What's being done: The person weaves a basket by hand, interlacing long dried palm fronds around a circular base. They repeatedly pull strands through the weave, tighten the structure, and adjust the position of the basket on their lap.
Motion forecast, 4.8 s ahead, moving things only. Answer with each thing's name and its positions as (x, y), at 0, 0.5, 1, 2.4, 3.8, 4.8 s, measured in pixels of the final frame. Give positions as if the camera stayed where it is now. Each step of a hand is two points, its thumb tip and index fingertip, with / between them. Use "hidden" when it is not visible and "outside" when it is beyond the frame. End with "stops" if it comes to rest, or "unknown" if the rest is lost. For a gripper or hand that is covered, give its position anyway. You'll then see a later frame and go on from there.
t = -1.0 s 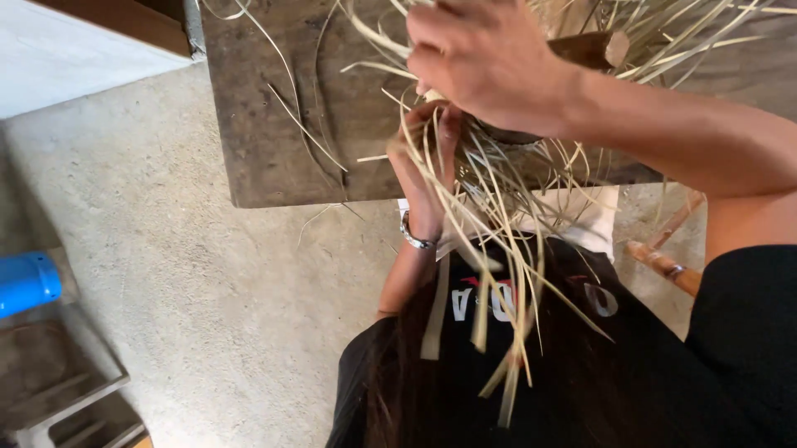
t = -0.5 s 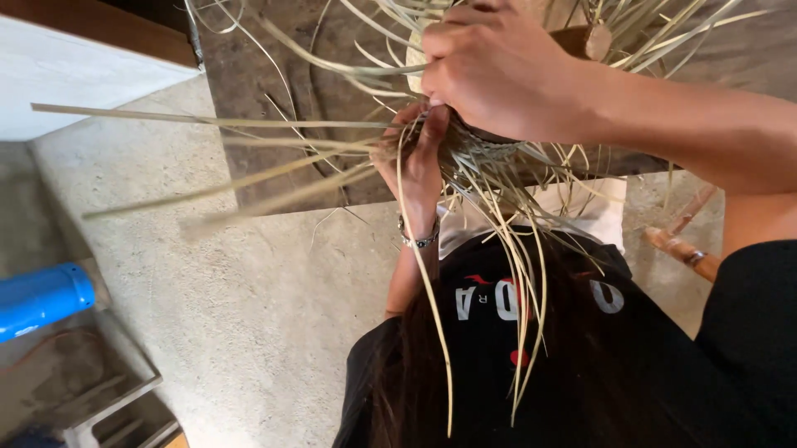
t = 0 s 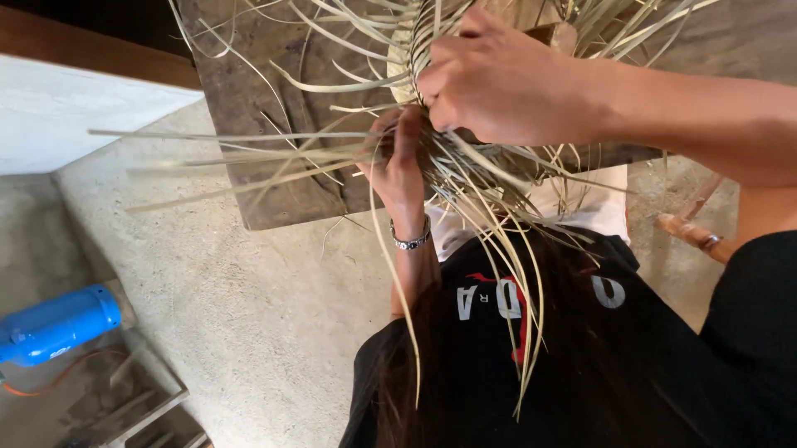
woven palm basket on wooden mold: (473, 100) (473, 104) (473, 105) (496, 64) (493, 71) (481, 90)
left hand: (412, 112)/(416, 112) (430, 121)/(420, 114) (420, 110)/(421, 119) (225, 195)/(227, 218) (402, 151)/(427, 146) (385, 124)/(416, 139)
right hand: (451, 122)/(445, 130) (445, 87)/(456, 80) (363, 77)/(346, 106) (631, 249)/(617, 232) (452, 237)/(445, 176) (417, 254)/(410, 254)

